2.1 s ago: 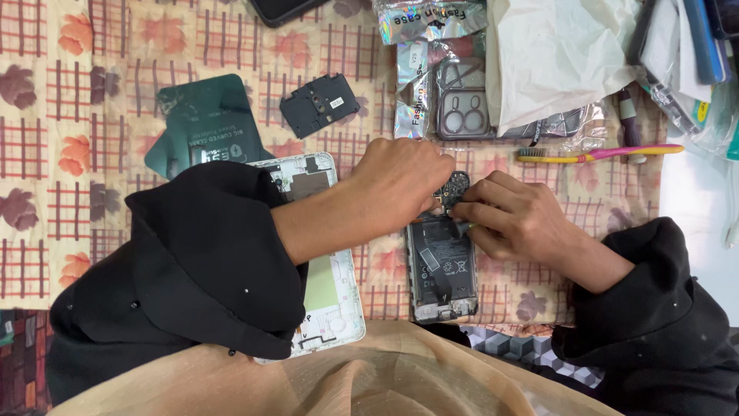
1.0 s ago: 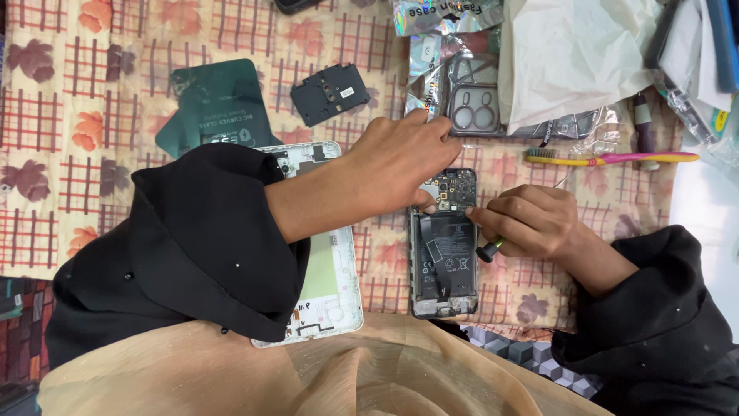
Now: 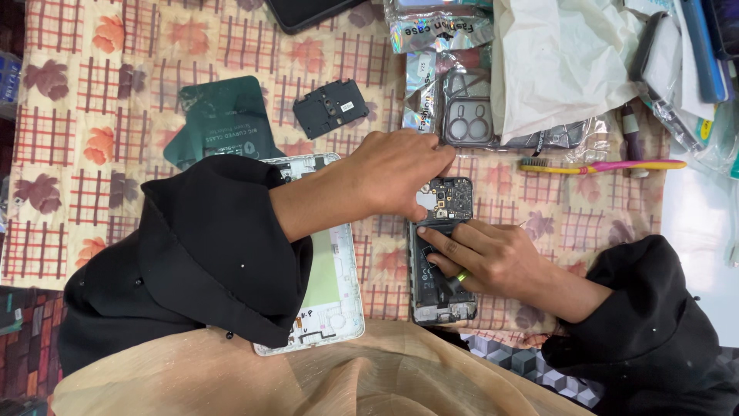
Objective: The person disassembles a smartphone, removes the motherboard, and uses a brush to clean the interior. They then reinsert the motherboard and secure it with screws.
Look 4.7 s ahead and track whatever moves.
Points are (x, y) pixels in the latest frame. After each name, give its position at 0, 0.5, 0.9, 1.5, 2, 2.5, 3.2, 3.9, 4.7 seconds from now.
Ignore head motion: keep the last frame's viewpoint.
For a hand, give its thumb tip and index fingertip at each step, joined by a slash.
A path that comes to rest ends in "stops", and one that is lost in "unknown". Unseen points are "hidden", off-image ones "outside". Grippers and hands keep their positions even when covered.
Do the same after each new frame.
green and black screwdriver: (462, 276) (515, 198) (555, 194) (446, 271) (449, 261) (599, 278) (572, 195) (568, 214) (557, 216)
black plastic motherboard cover: (330, 109) (330, 109) (330, 109) (330, 109) (330, 109) (330, 109) (330, 109) (344, 109) (448, 196)
left hand: (417, 217)/(435, 166) (420, 213)/(440, 159) (416, 216)/(435, 171) (418, 216)/(434, 172) (419, 219)/(435, 172) (419, 220)/(428, 173) (424, 221)/(435, 170) (320, 140)/(309, 82) (425, 221)/(434, 169)
right hand: (435, 254)/(426, 234) (516, 218)/(563, 167) (522, 199)/(603, 178) (449, 274)/(424, 269) (458, 279)/(427, 260) (521, 280)/(549, 278) (550, 188)/(618, 191) (538, 205)/(604, 221) (525, 213)/(586, 227)

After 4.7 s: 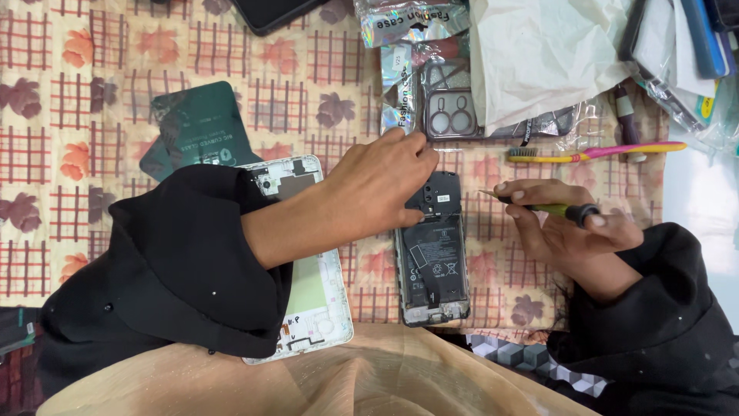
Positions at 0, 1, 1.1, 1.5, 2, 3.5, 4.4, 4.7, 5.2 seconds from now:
green and black screwdriver: (543, 207) (547, 189) (528, 190) (502, 190) (488, 185) (493, 196) (485, 187) (491, 189) (486, 195)
left hand: (412, 221)/(417, 168) (415, 203)/(414, 183) (416, 199)/(415, 187) (414, 208)/(412, 186) (414, 211)/(412, 188) (402, 230)/(422, 178) (403, 228)/(419, 174) (399, 228)/(417, 172) (400, 227)/(414, 177)
right hand: (512, 205)/(571, 217) (498, 198)/(525, 172) (485, 203)/(512, 177) (491, 211)/(471, 193) (455, 199)/(510, 181) (468, 216)/(488, 197) (466, 204)/(510, 180) (461, 209)/(519, 191) (468, 211)/(511, 194)

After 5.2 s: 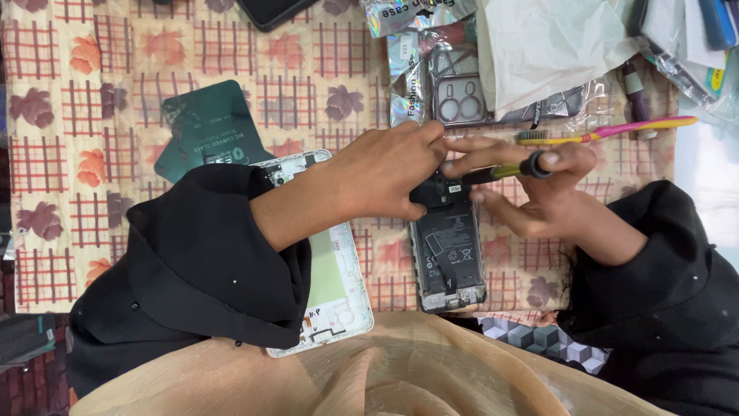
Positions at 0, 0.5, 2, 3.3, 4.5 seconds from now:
green and black screwdriver: (500, 172) (509, 167) (531, 187) (509, 182) (506, 184)
black plastic motherboard cover: (441, 188) (450, 187) (458, 185) (457, 183) (451, 180)
left hand: (413, 212)/(425, 161) (416, 214)/(426, 164) (415, 202)/(430, 164) (414, 203)/(418, 175) (413, 204)/(420, 169)
right hand: (482, 191)/(528, 168) (474, 185)/(512, 161) (480, 193)/(514, 169) (492, 183)/(543, 166) (481, 207)/(538, 187)

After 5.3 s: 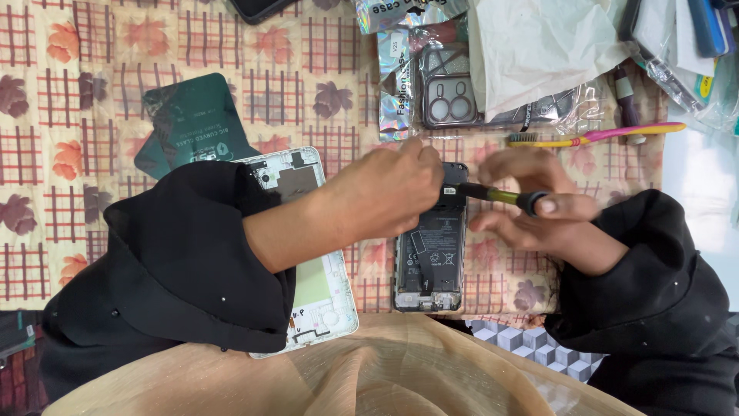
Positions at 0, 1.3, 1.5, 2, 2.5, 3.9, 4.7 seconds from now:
green and black screwdriver: (494, 194) (505, 250) (503, 246) (504, 231) (482, 236) (543, 240) (522, 232)
black plastic motherboard cover: (450, 185) (450, 192) (408, 104) (303, 90) stops
left hand: (401, 202)/(398, 179) (400, 195)/(406, 162) (340, 118)/(356, 82) (348, 148)/(351, 152) (405, 217)/(430, 184) (415, 211)/(427, 193) (414, 210)/(424, 191)
right hand: (480, 202)/(535, 201) (475, 250)/(466, 244) (478, 244)/(461, 236) (480, 225)/(463, 223) (456, 238)/(446, 227) (516, 225)/(501, 228) (508, 218)/(493, 221)

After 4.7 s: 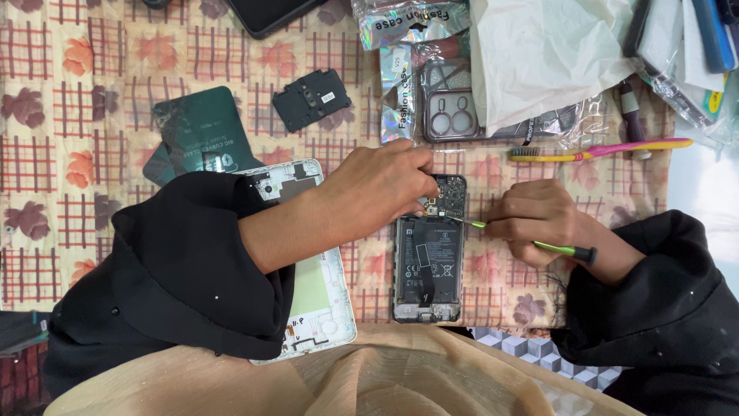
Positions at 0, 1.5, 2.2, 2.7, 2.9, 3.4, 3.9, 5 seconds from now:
green and black screwdriver: (525, 240) (499, 221) (524, 218) (514, 209) (503, 207) (524, 199) (538, 246) (534, 207)
phone motherboard: (443, 198) (446, 201) (408, 118) (346, 77) (360, 75) (343, 76) (343, 76) (353, 89)
left hand: (419, 216)/(429, 198) (423, 231)/(426, 182) (404, 133)/(392, 110) (340, 84)/(326, 49) (367, 98)/(350, 52) (444, 230)/(437, 180) (442, 227)/(433, 214) (332, 138)/(311, 78)
right hand: (512, 226)/(496, 229) (492, 213)/(479, 216) (490, 209)/(514, 198) (479, 223)/(494, 191) (480, 205)/(491, 194) (501, 211)/(513, 179) (495, 229)/(515, 215) (511, 187)/(517, 187)

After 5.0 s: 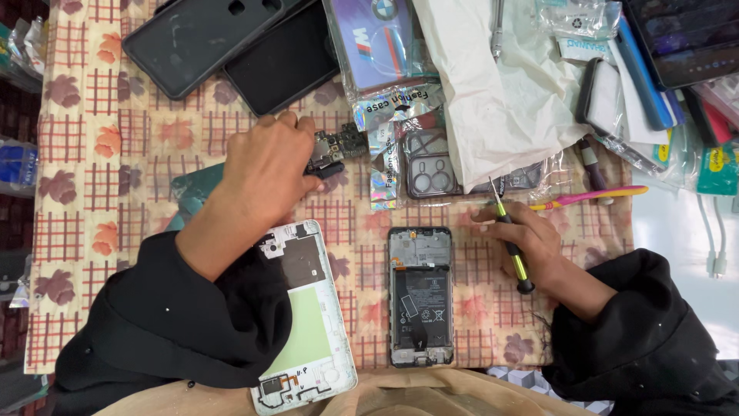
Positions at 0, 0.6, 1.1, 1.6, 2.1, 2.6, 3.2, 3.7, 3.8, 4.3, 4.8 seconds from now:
green and black screwdriver: (512, 243) (517, 235) (518, 232) (515, 230) (505, 242) (500, 232) (488, 246) stops
phone motherboard: (336, 146) (311, 129) (283, 121) (300, 137) (299, 130) (423, 214) (336, 201) (333, 203) (334, 202) (339, 203) (328, 203)
pink and yellow toothbrush: (570, 199) (570, 199) (570, 199) (570, 199) (570, 199) (570, 199) (559, 193) (471, 222) (466, 225) (466, 246) (489, 247)
left hand: (319, 188)/(299, 138) (297, 155)/(275, 116) (325, 191)/(294, 155) (302, 173)/(297, 133) (287, 119)/(293, 108) (423, 217)/(429, 196) (336, 190)/(341, 175) (335, 201)/(338, 172) (336, 200)/(335, 172) (340, 184)/(352, 165) (382, 280)/(393, 242)
right hand: (486, 225)/(490, 225) (489, 222)/(492, 223) (490, 217)/(492, 220) (493, 216)/(493, 219) (475, 232)/(477, 231) (478, 230)/(471, 220) (570, 204)/(575, 182) (502, 228)/(486, 217) (495, 234)/(479, 223) (494, 242)/(496, 245) (516, 253)/(505, 245)

